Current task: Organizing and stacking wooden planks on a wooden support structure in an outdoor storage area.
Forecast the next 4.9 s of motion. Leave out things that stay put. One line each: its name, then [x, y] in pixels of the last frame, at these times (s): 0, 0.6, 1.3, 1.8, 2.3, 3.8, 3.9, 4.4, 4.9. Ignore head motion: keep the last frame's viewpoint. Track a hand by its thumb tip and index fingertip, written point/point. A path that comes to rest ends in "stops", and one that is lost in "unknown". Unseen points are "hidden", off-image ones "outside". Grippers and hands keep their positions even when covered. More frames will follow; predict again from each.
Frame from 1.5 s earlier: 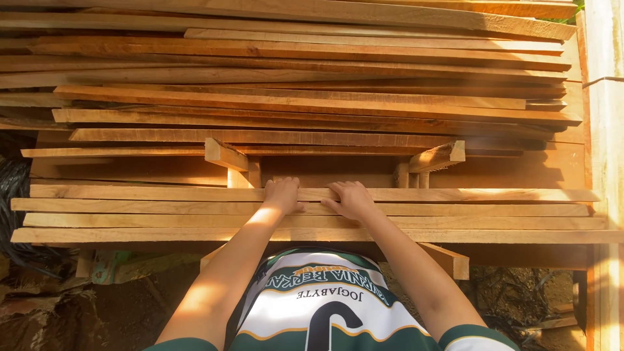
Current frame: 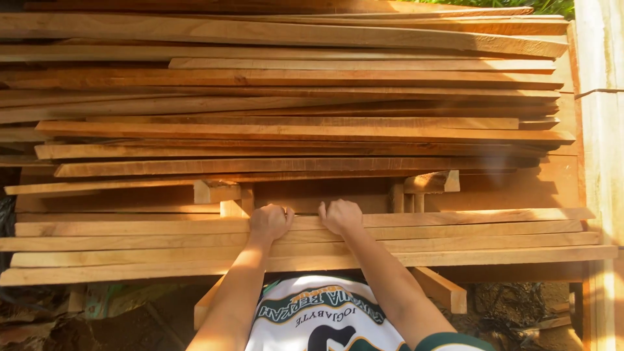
long orange-brown wooden plank: [307, 132] [307, 132] [307, 132] [307, 132] [307, 132] [308, 141] [308, 145] [313, 146] [320, 222]
left hand: [287, 209]/[277, 224] [295, 220]/[289, 216] [300, 235]/[288, 216] [299, 236]/[286, 218] [298, 237]/[285, 219] [277, 160]/[267, 136] [274, 156]/[267, 136] [277, 162]/[273, 143] [280, 239]/[277, 218]
right hand: [321, 205]/[335, 220] [326, 232]/[333, 211] [324, 231]/[335, 215] [327, 230]/[334, 215] [323, 233]/[333, 217] [341, 158]/[352, 135] [347, 156]/[353, 136] [355, 158]/[363, 134] [357, 234]/[361, 215]

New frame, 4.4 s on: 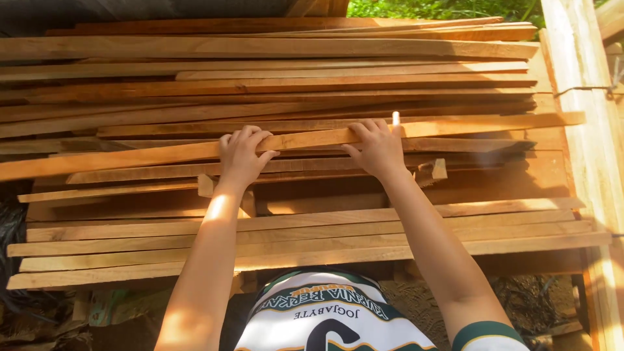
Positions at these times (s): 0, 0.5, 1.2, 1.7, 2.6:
long orange-brown wooden plank: [306, 139] [315, 209] [311, 244] stops
left hand: [272, 154]/[268, 137] [276, 226]/[273, 206] [289, 257]/[282, 241] stops
right hand: [346, 148]/[351, 125] [350, 218]/[353, 199] [344, 247]/[347, 236] [339, 251]/[344, 236] [328, 253]/[344, 239]

